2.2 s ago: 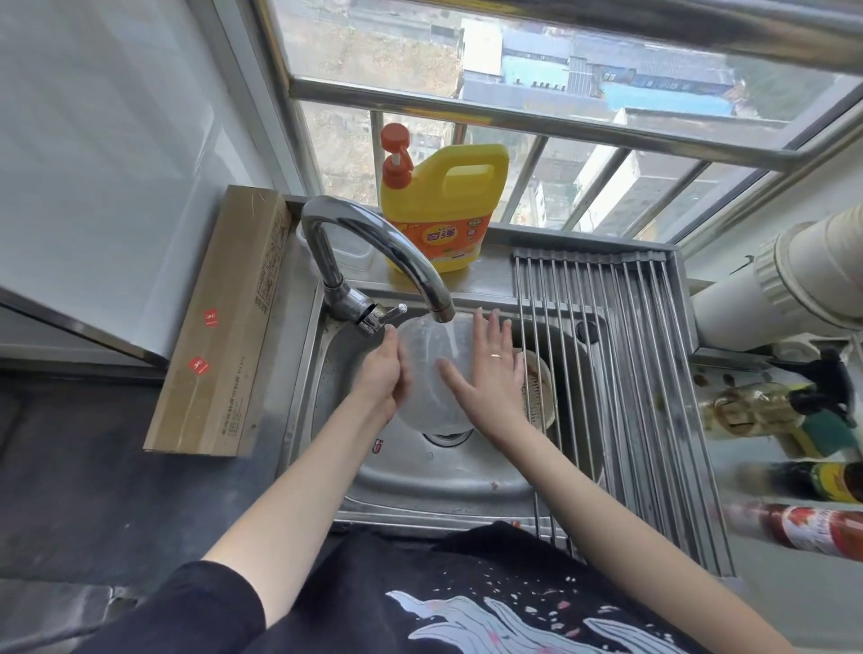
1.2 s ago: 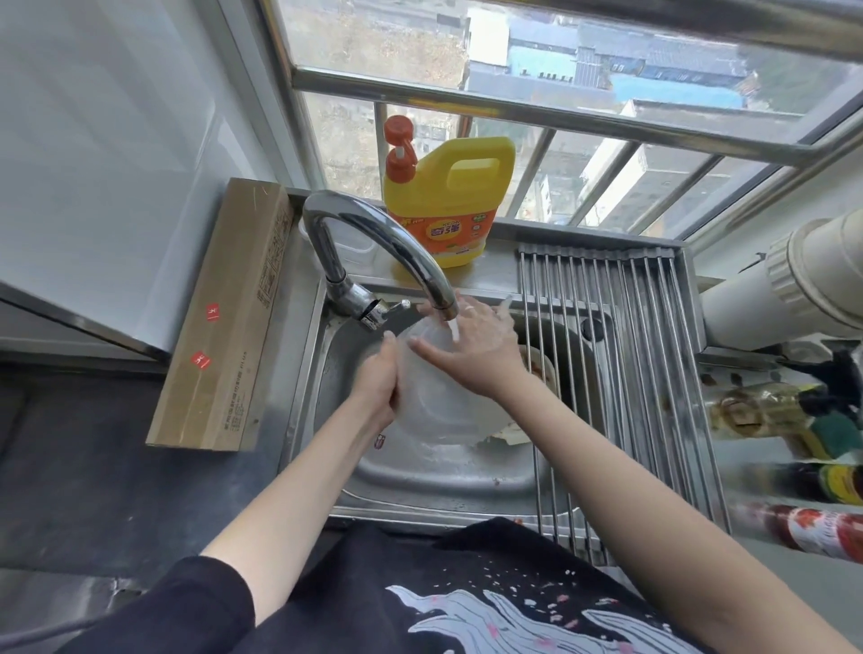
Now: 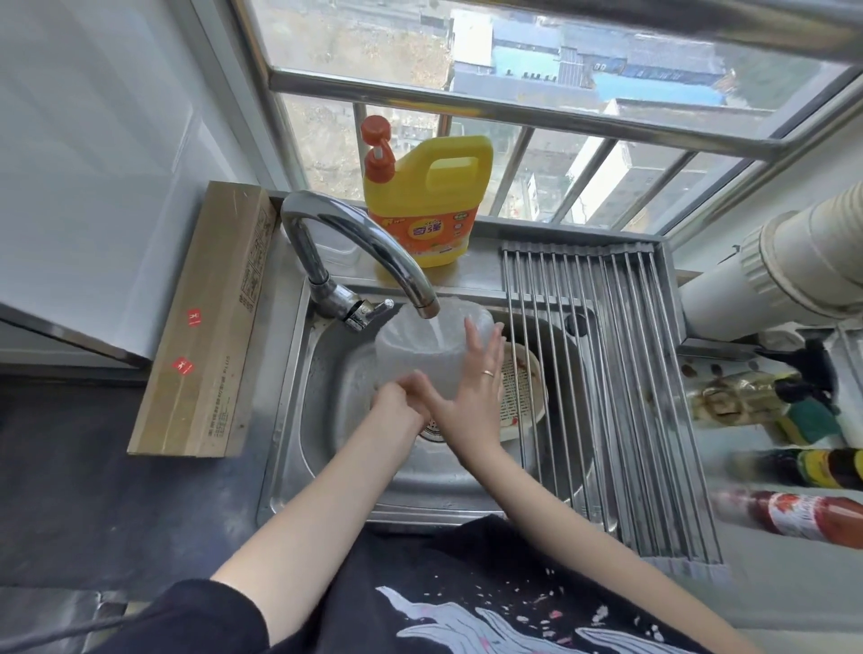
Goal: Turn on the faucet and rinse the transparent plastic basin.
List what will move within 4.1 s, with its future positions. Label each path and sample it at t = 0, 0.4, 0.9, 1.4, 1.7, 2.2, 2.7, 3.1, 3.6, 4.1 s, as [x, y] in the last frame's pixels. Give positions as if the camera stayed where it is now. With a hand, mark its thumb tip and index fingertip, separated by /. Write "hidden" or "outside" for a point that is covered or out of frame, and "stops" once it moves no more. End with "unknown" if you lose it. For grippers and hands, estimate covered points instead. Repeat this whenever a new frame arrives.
transparent plastic basin: [431, 351] [432, 363] [445, 361] [448, 363] [480, 355] [469, 354] [422, 359] [398, 376] [446, 377] [441, 350]
left hand: [386, 399]/[400, 386] [390, 332]/[428, 334] [380, 328]/[408, 382] [387, 340]/[409, 345] [438, 303]/[432, 321] [419, 307]/[432, 326] [391, 326]/[417, 370] [383, 372]/[397, 366] [430, 389]/[442, 317] [401, 378]/[384, 339]
right hand: [414, 370]/[468, 319] [468, 377]/[459, 378] [491, 327]/[445, 341] [481, 350]/[466, 343] [496, 366]/[479, 359] [507, 340]/[491, 335] [470, 303]/[478, 353] [404, 379]/[420, 380] [511, 312]/[471, 354] [479, 384]/[466, 368]

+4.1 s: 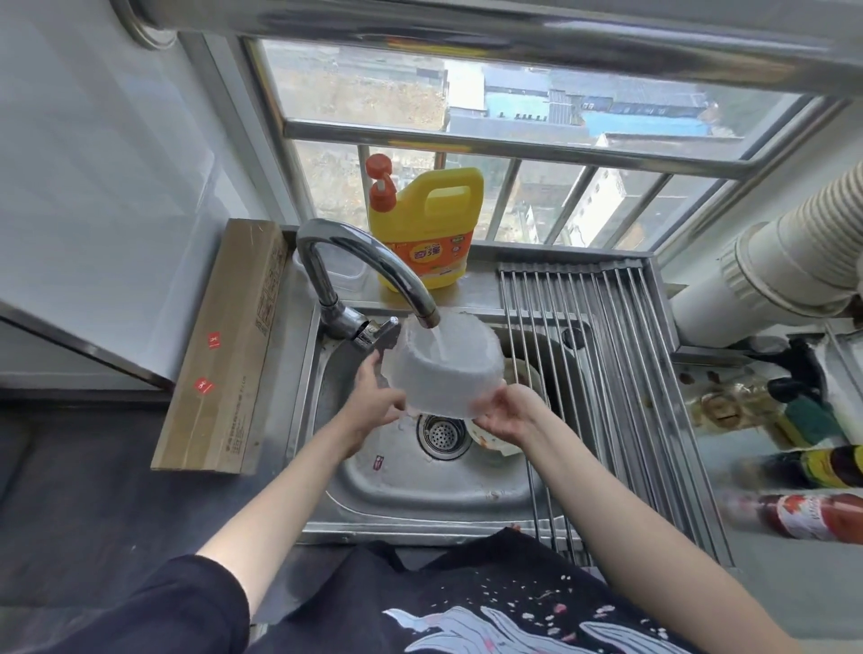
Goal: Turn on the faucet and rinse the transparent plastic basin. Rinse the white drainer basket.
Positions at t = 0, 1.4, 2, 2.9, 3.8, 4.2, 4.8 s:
transparent plastic basin: [444, 364] [436, 446] [484, 439] [492, 436] [584, 293] [580, 294] [577, 299]
left hand: [407, 391]/[390, 355] [435, 402]/[445, 369] [374, 386]/[374, 398] [425, 433]/[446, 441] [561, 297]/[532, 281] [554, 292]/[532, 284] [407, 445]/[415, 446]
right hand: [481, 395]/[468, 381] [469, 420]/[476, 447] [548, 437]/[524, 453] [533, 474]/[512, 481] [603, 287]/[626, 281] [603, 285]/[632, 276] [487, 436]/[486, 442]

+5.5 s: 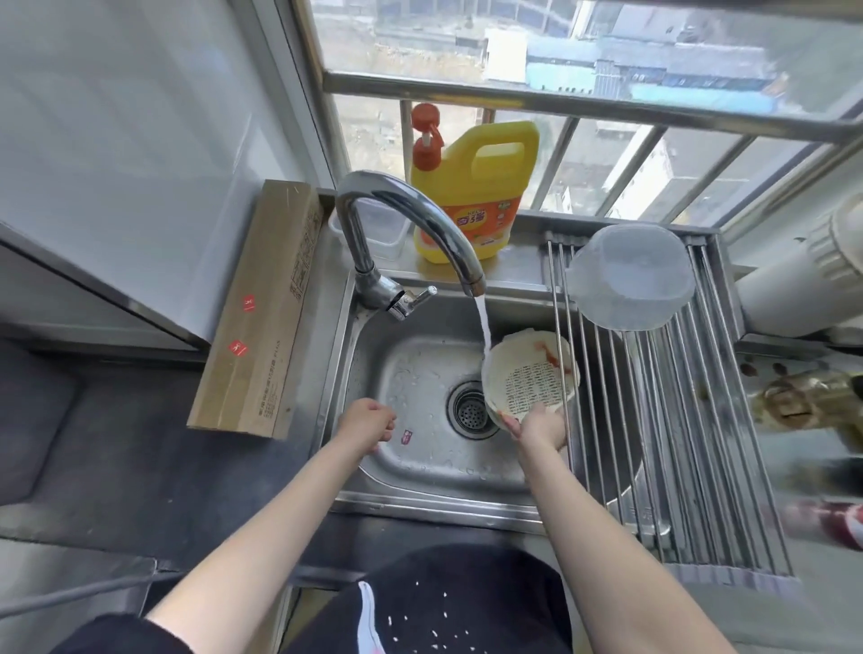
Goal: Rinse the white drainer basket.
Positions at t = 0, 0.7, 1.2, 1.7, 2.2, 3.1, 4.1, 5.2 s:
cream-white drainer basket: [529, 376] [429, 382] [470, 388] [474, 377] [447, 374] [434, 365] [473, 342] [491, 329]
pale green drainer basket: hidden [530, 386] [530, 386] [560, 393] [548, 411] [560, 424] stops
left hand: [392, 416]/[394, 419] [405, 415]/[413, 395] [437, 410]/[438, 393] [432, 396]/[434, 376] [417, 379]/[412, 376] [401, 352]/[392, 356] [438, 333]/[432, 329] [464, 369]/[445, 338]
right hand: [540, 404]/[550, 405] [495, 403]/[468, 416] [508, 424]/[495, 420] [525, 425]/[519, 438] [528, 429]/[519, 415] [480, 386]/[443, 351] [513, 381]/[479, 338] [462, 410]/[449, 372]

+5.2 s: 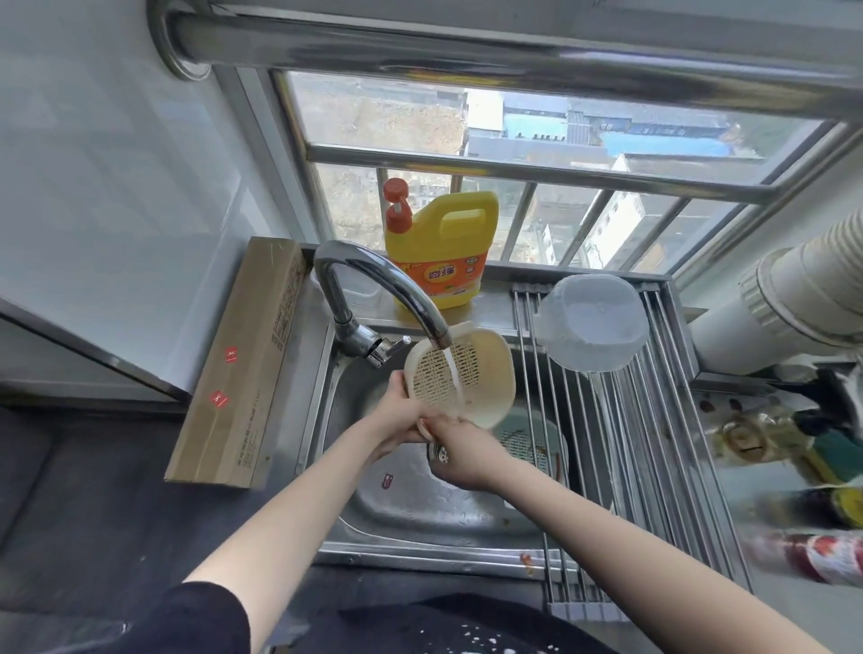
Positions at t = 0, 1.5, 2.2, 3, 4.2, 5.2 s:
cream-white drainer basket: [460, 378] [430, 406] [451, 428] [459, 393] [461, 406] [465, 374]
left hand: [439, 414]/[421, 384] [389, 415]/[400, 412] [391, 426]/[406, 428] [416, 437]/[435, 411] [410, 403]/[417, 408] [438, 398]/[429, 394]
right hand: [438, 455]/[425, 417] [471, 428]/[458, 401] [471, 423]/[433, 393] [467, 395]/[462, 392] [471, 351]/[481, 358] [491, 431]/[472, 418]

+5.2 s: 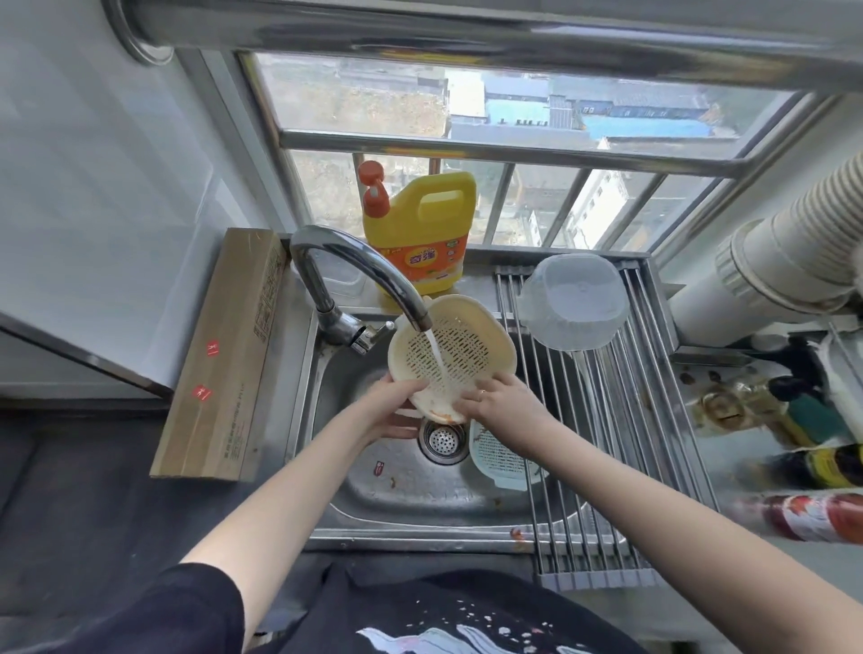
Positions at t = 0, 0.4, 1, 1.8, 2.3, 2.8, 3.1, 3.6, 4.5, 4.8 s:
cream-white drainer basket: [450, 357] [441, 351] [442, 359] [433, 371] [434, 369] [437, 338] [427, 344] [398, 343] [411, 352] [405, 337]
left hand: [423, 382]/[415, 379] [390, 360]/[399, 350] [385, 379]/[397, 365] [391, 407]/[402, 385] [382, 377]/[394, 371] [384, 358]/[383, 335] [366, 372]/[374, 346] [344, 380]/[346, 348] [359, 371]/[360, 361] [353, 363]/[353, 348]
right hand: [478, 412]/[459, 400] [481, 393]/[473, 355] [455, 435]/[436, 393] [425, 344]/[398, 348] [458, 394]/[463, 393] [508, 379]/[499, 379] [462, 371]/[451, 387] [468, 388]/[454, 380] [426, 365]/[410, 371] [388, 372]/[396, 376]

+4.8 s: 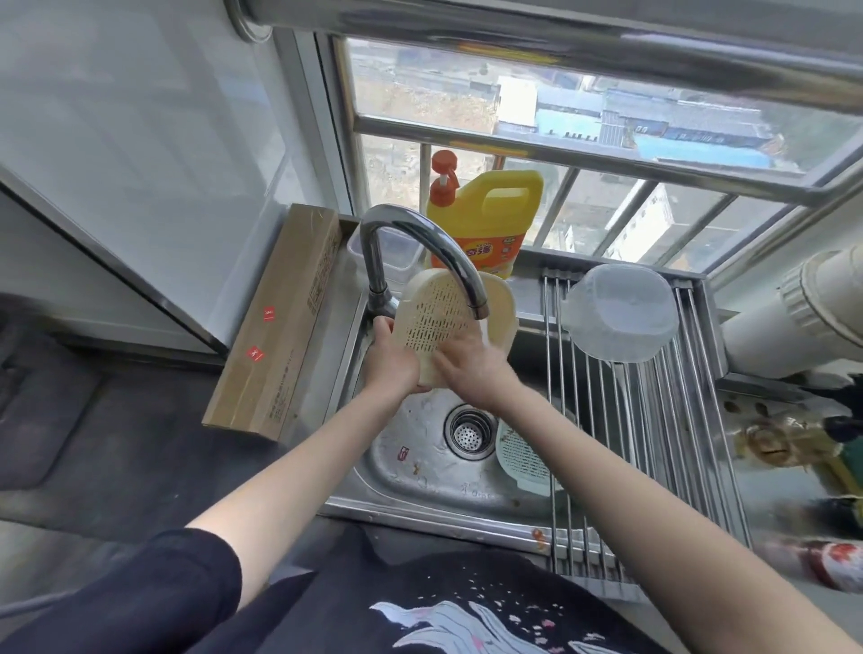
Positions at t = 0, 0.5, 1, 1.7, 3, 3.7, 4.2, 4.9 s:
cream-white drainer basket: [453, 325] [485, 309] [482, 333] [483, 329] [486, 392] [476, 403] [484, 413] [491, 391]
left hand: [401, 343]/[403, 329] [436, 333]/[433, 308] [438, 361]/[430, 327] [450, 384]/[462, 362] [448, 418]/[449, 416] [439, 381]/[437, 372] [471, 391]/[462, 370] [492, 388]/[482, 347]
right hand: [433, 357]/[438, 363] [508, 375]/[499, 322] [514, 383]/[515, 355] [554, 354]/[518, 375] [511, 335]/[525, 337] [503, 361]/[500, 350] [520, 375]/[535, 379] [515, 396]/[524, 385]

